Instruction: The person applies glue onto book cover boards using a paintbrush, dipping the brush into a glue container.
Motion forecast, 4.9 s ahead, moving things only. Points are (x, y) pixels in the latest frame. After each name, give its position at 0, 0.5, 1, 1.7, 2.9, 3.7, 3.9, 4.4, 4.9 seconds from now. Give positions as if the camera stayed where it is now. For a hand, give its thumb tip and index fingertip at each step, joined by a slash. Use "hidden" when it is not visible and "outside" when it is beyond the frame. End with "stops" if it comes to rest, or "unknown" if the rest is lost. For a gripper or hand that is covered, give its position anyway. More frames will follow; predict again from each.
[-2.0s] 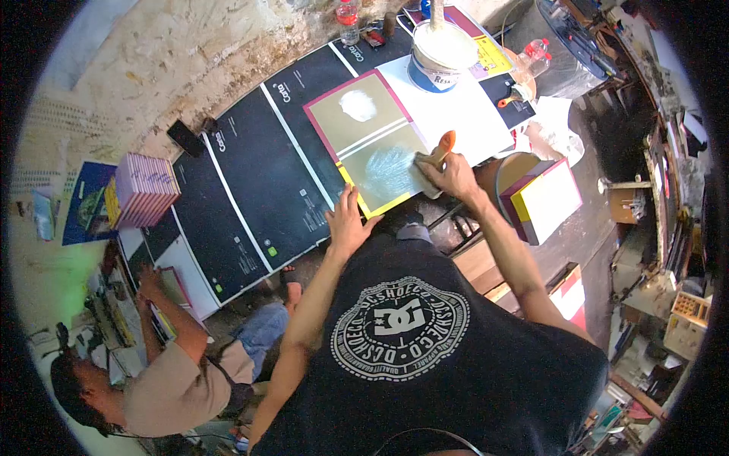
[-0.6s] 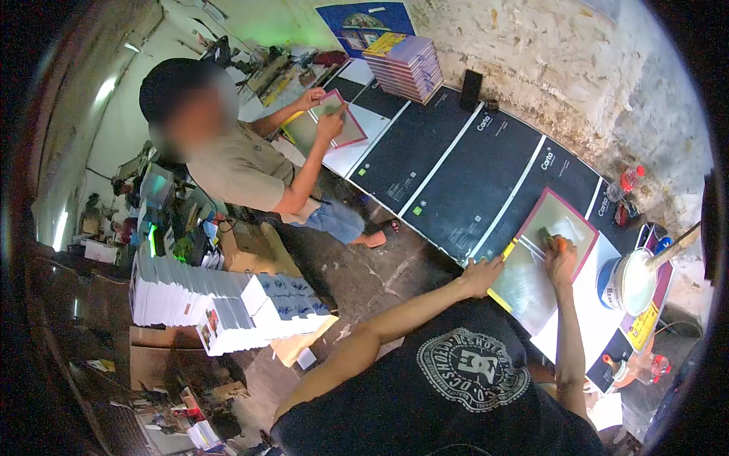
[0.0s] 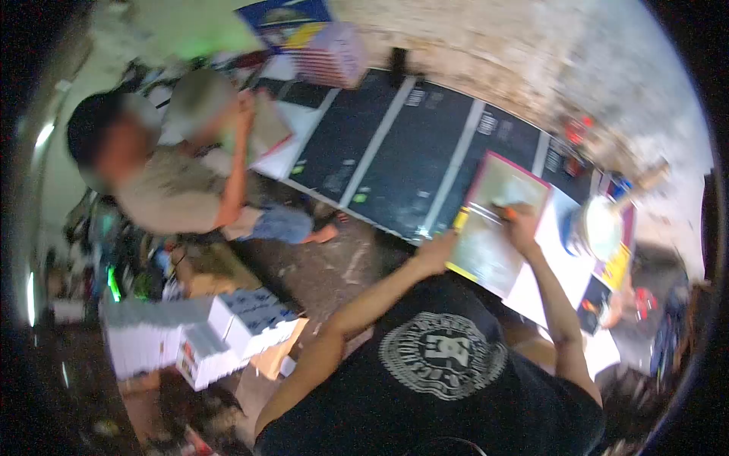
wide paintbrush with orange-tipped handle: (508, 212) (538, 200) (556, 215) (564, 245) (518, 279) (566, 208) (592, 194) (565, 171) (527, 177)
left hand: (443, 266)/(453, 236) (445, 268)/(457, 235) (445, 268)/(457, 235) (446, 269)/(457, 235) (448, 269)/(459, 237) (461, 266)/(461, 235) (509, 273)/(503, 248) (512, 278)/(502, 259) (510, 276)/(500, 259)
right hand: (499, 216)/(499, 211) (531, 204)/(535, 196) (551, 211)/(553, 213) (561, 235)/(557, 242) (512, 268)/(505, 283) (556, 207)/(562, 209) (587, 190)/(587, 187) (558, 177)/(562, 177) (526, 186)/(532, 180)

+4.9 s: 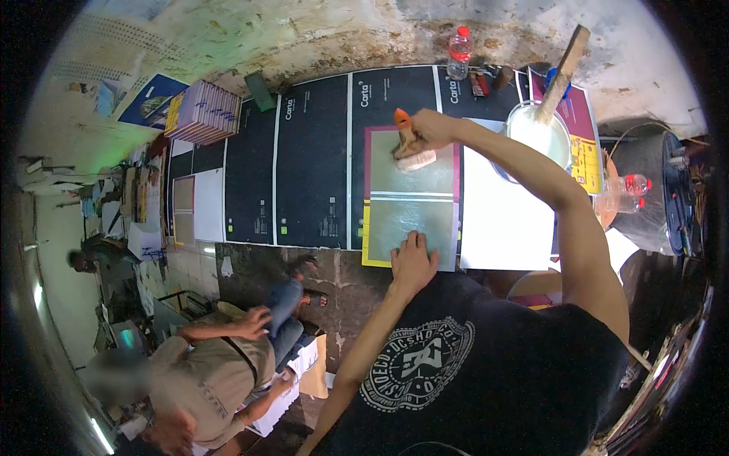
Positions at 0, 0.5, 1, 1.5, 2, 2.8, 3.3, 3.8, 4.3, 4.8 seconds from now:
wide paintbrush with orange-tipped handle: (408, 139) (375, 102) (583, 199) (462, 116) (365, 130) (369, 97) (431, 113) (461, 167) (415, 171) (441, 234)
left hand: (436, 253)/(420, 238) (435, 250)/(420, 237) (474, 210)/(460, 195) (438, 230)/(417, 216) (424, 251)/(404, 239) (423, 255)/(404, 240) (422, 254)/(406, 241) (421, 257)/(407, 243) (376, 253)/(370, 220) (373, 253)/(369, 215)
right hand: (409, 151)/(418, 138) (368, 111)/(380, 100) (600, 189)/(595, 166) (446, 124)/(447, 115) (368, 148)/(366, 136) (371, 114)/(362, 106) (430, 121)/(431, 113) (450, 169)/(455, 165) (397, 169)/(409, 166) (425, 228)/(439, 230)

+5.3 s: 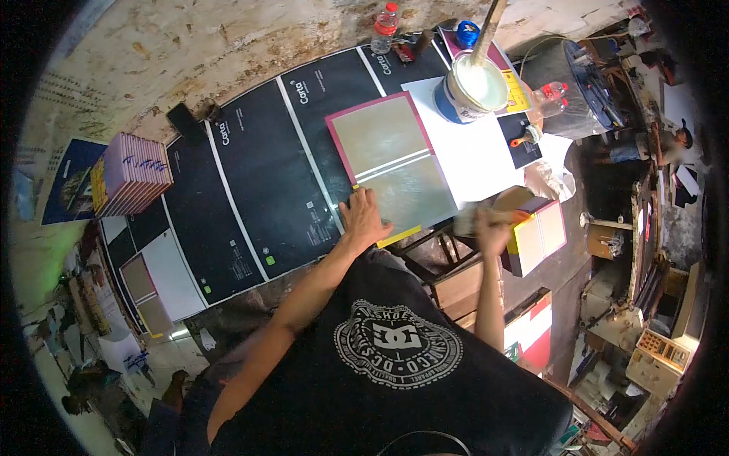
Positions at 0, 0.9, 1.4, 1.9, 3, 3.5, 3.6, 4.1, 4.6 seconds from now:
wide paintbrush with orange-tipped handle: (487, 218) (355, 135) (307, 164) (365, 167) (344, 199) (370, 220) (374, 247) (387, 256) (390, 263)
left hand: (389, 225)/(369, 195) (415, 98)/(398, 102) (417, 104)/(399, 106) (414, 107)/(393, 107) (417, 114)/(396, 107) stops
right hand: (481, 209)/(490, 212) (354, 148)/(347, 131) (321, 169)/(309, 155) (367, 173)/(359, 153) (351, 205)/(343, 194) (378, 231)/(370, 213) (380, 249)/(368, 235) (392, 254)/(379, 239) (394, 263)/(383, 246)

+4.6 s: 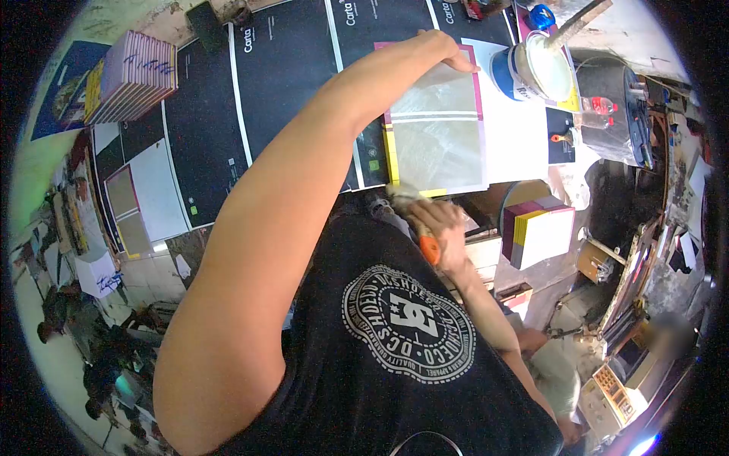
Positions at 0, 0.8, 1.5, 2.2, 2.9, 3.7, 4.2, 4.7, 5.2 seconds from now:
wide paintbrush with orange-tipped handle: (417, 223) (446, 194) (469, 158) (503, 211) (514, 132) (581, 228) (569, 257) (594, 173) (601, 95)
left hand: (476, 71)/(451, 52) (478, 72)/(458, 56) (478, 75)/(459, 57) (475, 71)/(455, 59) (425, 176)/(406, 141) (407, 172)/(384, 148) (340, 218)/(314, 201) (368, 207)/(338, 195) (401, 242)/(371, 247)
right hand: (421, 225)/(413, 202) (447, 191)/(442, 174) (466, 165)/(458, 153) (505, 218)/(500, 208) (504, 119)/(508, 120) (582, 221)/(580, 218) (577, 257)/(571, 250) (609, 173)/(604, 154) (616, 101)/(600, 80)

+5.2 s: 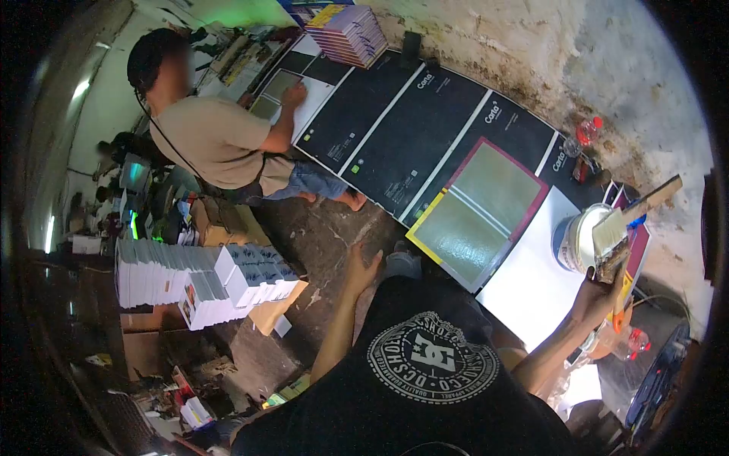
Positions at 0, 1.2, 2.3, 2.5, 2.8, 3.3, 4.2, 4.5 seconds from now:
wide paintbrush with orange-tipped handle: (615, 264) (528, 107) (520, 216) (521, 214) (521, 214) (527, 246) (554, 166) (484, 202)
left hand: (381, 253)/(363, 241) (456, 257)/(440, 235) (471, 119)/(457, 116) (483, 134)/(469, 132) (450, 203)/(444, 189) (461, 186)/(455, 155) (442, 171)/(443, 169) (443, 170)/(445, 168)
right hand: (625, 273)/(625, 254) (516, 103)/(526, 108) (516, 206)/(518, 215) (515, 206)/(518, 212) (516, 203)/(518, 213) (524, 234)/(528, 241) (547, 156)/(555, 167) (475, 193)/(482, 206)

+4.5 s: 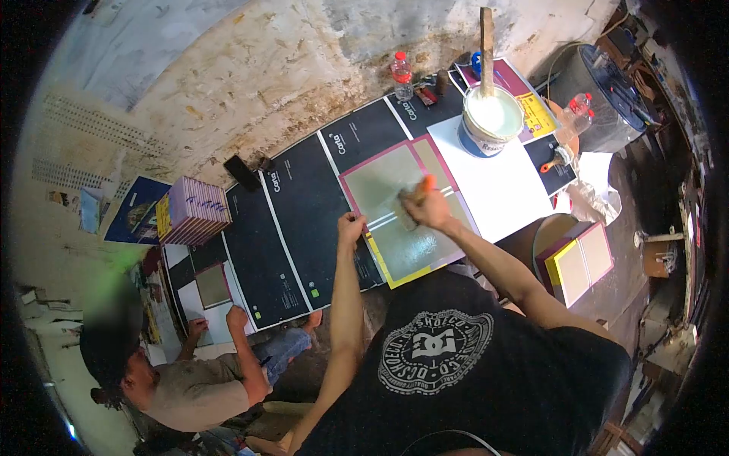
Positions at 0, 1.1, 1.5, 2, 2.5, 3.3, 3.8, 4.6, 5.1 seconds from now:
wide paintbrush with orange-tipped handle: (415, 198) (543, 206) (500, 195) (417, 179) (429, 174) (430, 172) (412, 198) (410, 194) (427, 185)
book cover board with magenta and yellow edges: (403, 213) (317, 261) (310, 266) stops
left hand: (364, 217)/(362, 216) (286, 270)/(283, 267) (272, 292)/(262, 297) (463, 386)/(467, 398) (412, 356)/(405, 374) (445, 356)/(439, 373) (430, 370)/(425, 388) (442, 364)/(439, 380) (442, 362)/(438, 379)
right hand: (403, 202)/(416, 202) (550, 204)/(554, 199) (426, 200)/(419, 188) (434, 166)/(413, 173) (440, 155)/(414, 163) (439, 169)/(427, 157) (419, 195)/(406, 178) (423, 178)/(407, 179) (435, 172)/(424, 176)

